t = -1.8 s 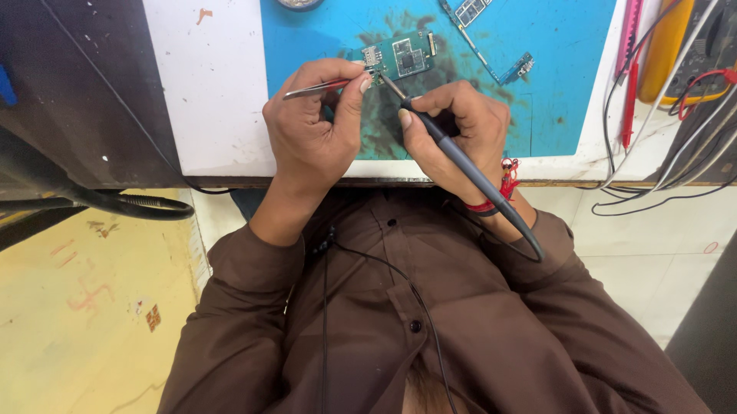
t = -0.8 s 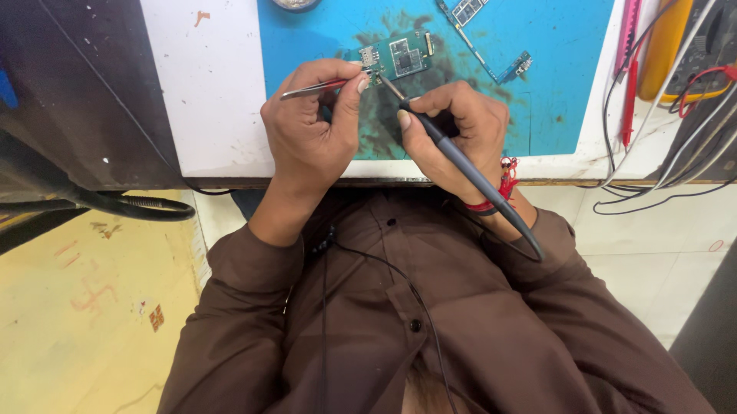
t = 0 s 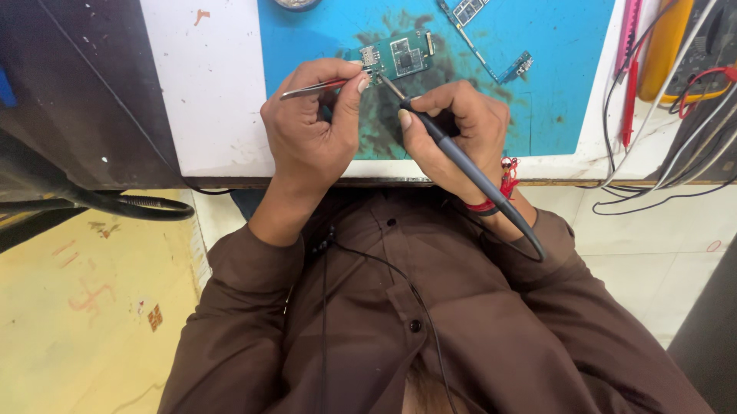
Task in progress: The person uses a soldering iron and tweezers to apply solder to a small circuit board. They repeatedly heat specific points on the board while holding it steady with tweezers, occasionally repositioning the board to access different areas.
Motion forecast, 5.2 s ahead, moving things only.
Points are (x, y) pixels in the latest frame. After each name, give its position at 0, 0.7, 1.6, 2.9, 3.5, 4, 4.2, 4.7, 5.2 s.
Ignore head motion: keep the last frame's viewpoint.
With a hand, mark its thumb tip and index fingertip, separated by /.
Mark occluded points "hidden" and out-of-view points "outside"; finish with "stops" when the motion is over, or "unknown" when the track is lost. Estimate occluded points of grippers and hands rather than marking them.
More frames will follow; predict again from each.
grey soldering iron: (449, 147) (448, 147) (445, 145) (432, 115) (431, 119) (426, 103) (425, 101) (427, 120) (482, 138)
red-handled metal tweezers: (322, 86) (324, 86) (323, 86) (311, 87) (317, 85) (311, 84) (308, 85) (309, 93) (308, 103)
small green circuit board: (387, 58) (387, 58) (387, 58) (383, 63) (406, 30) (400, 38) (398, 38) (389, 81) (381, 86)
left hand: (361, 76)/(353, 66) (361, 75)/(353, 65) (360, 74)/(354, 67) (350, 75)/(340, 64) (352, 73)/(342, 62) (347, 73)/(337, 62) (346, 74)/(336, 63) (346, 82)/(335, 71) (346, 90)/(336, 79)
right hand: (406, 112)/(421, 105) (404, 112)/(420, 105) (402, 112)/(420, 103) (413, 89)/(424, 34) (408, 97)/(423, 59) (391, 82)/(428, 32) (396, 80)/(436, 41) (405, 115)/(433, 74) (443, 109)/(443, 80)

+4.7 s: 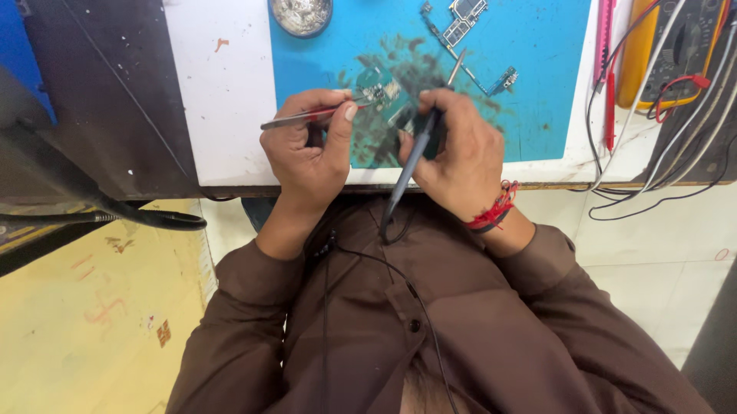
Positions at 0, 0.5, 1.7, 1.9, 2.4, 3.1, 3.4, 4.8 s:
grey soldering iron: (423, 138) (472, 153) (447, 174) (446, 168) (441, 165) (442, 165) (439, 165) (450, 161)
red-handled metal tweezers: (316, 115) (315, 124) (320, 118) (328, 120) stops
right hand: (403, 133)/(427, 97) (437, 128)/(434, 103) (406, 138)/(416, 128) (401, 135)/(413, 126) (397, 133)/(412, 127) (397, 133)/(412, 126) (395, 134)/(409, 127) (405, 126)/(418, 119)

